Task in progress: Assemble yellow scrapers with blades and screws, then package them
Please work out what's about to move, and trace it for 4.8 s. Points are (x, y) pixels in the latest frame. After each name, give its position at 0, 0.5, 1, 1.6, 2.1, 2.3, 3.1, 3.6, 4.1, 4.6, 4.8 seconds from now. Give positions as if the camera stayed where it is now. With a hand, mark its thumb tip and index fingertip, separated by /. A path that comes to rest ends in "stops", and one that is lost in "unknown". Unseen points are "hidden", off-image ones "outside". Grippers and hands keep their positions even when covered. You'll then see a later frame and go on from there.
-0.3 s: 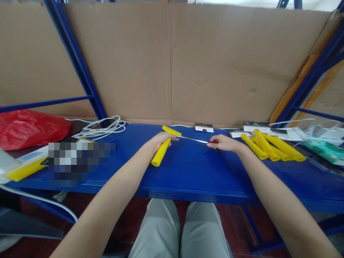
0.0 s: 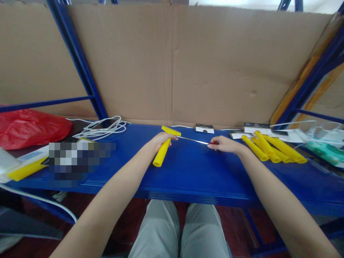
yellow T-shaped scraper: (164, 148) (164, 149) (164, 150) (164, 150) (164, 151) (163, 150) (185, 148) (198, 146) (198, 146) (199, 144) (200, 142)
left hand: (177, 139)/(176, 137) (174, 139)/(174, 138) (178, 140)/(177, 138) (177, 140)/(174, 138) (177, 140)/(174, 138) (177, 140)/(174, 138) (198, 142)/(198, 138) (208, 139)/(209, 136) (208, 140)/(210, 137) (207, 137)/(210, 136) (204, 135)/(207, 134)
right hand: (206, 147)/(211, 149) (206, 147)/(211, 149) (206, 147)/(211, 150) (209, 147)/(213, 149) (213, 149)/(214, 149) (213, 149)/(213, 148) (208, 139)/(208, 139) (211, 137)/(208, 138) (210, 140)/(210, 141) (216, 138)/(216, 139) (217, 138)/(217, 139)

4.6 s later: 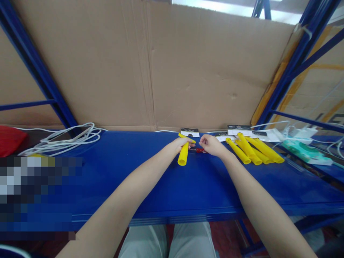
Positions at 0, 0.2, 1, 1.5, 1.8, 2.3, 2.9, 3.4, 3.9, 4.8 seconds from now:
yellow T-shaped scraper: (184, 150) (185, 148) (145, 154) (149, 158) stops
left hand: (193, 142)/(195, 141) (189, 140)/(193, 139) (150, 138)/(152, 135) (155, 141)/(158, 138) stops
right hand: (201, 143)/(201, 145) (202, 143)/(202, 145) (199, 140)/(199, 142) (199, 139)/(199, 142) (192, 143)/(194, 145) (190, 144)/(190, 146) (184, 139)/(184, 140) (187, 139)/(185, 139) (189, 138)/(184, 139) (199, 140)/(196, 140)

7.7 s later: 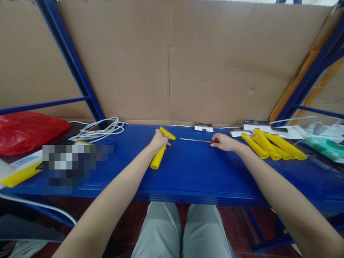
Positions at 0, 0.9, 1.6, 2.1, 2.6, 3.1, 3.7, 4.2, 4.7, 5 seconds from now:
left hand: (168, 136)/(164, 132) (175, 137)/(171, 133) (174, 137)/(171, 134) (174, 137)/(171, 133) (174, 137)/(171, 133) (173, 137)/(171, 134) (173, 137)/(171, 134) (173, 137)/(171, 134) (175, 139)/(172, 134) (175, 139)/(172, 133)

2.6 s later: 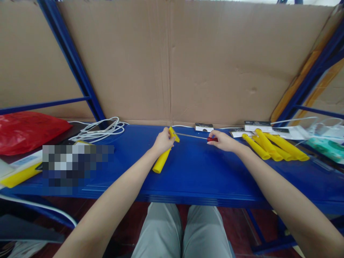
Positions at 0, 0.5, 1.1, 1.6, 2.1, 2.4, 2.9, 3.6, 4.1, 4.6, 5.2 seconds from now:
right hand: (208, 141)/(209, 139) (208, 142)/(209, 140) (208, 141)/(209, 140) (208, 141)/(209, 140) (210, 140)/(211, 140) (210, 140)/(211, 142) (212, 145)/(216, 141) (213, 144)/(216, 144) (213, 138)/(212, 137) (209, 142)/(211, 143) (209, 143)/(211, 140)

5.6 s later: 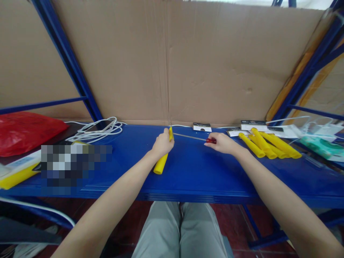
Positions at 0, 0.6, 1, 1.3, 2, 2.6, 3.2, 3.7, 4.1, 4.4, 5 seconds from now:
right hand: (205, 142)/(211, 143) (204, 144)/(208, 145) (204, 143)/(208, 145) (204, 145)/(210, 146) (204, 144)/(209, 146) (204, 145)/(209, 147) (203, 146)/(209, 150) (204, 144)/(209, 147) stops

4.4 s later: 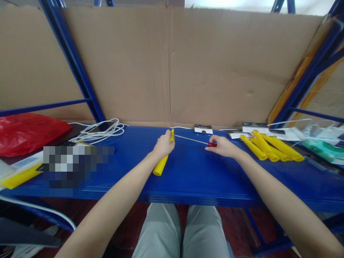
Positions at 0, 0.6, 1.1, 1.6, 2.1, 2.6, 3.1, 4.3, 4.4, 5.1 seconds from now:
yellow T-shaped scraper: (164, 156) (164, 156) (164, 157) (164, 157) (164, 157) (164, 157) (165, 156) (165, 154) (166, 154) (189, 142)
red-handled screwdriver: (204, 143) (205, 145) (205, 147) (205, 151) (199, 146) stops
left hand: (172, 141)/(172, 137) (172, 142)/(172, 137) (172, 141)/(172, 137) (172, 141)/(172, 137) (172, 142)/(173, 137) (172, 142)/(173, 137) (173, 140)/(173, 137) (173, 138)/(172, 134) (175, 138)/(173, 135) (196, 133)/(198, 133)
right hand: (206, 147)/(211, 145) (206, 150)/(211, 148) (207, 149)/(210, 152) (210, 153)/(210, 152) (186, 141)/(184, 139) (177, 136)/(176, 137) (175, 134)/(176, 135) (212, 137)/(211, 140) (211, 137)/(210, 139) (218, 132)/(215, 133)

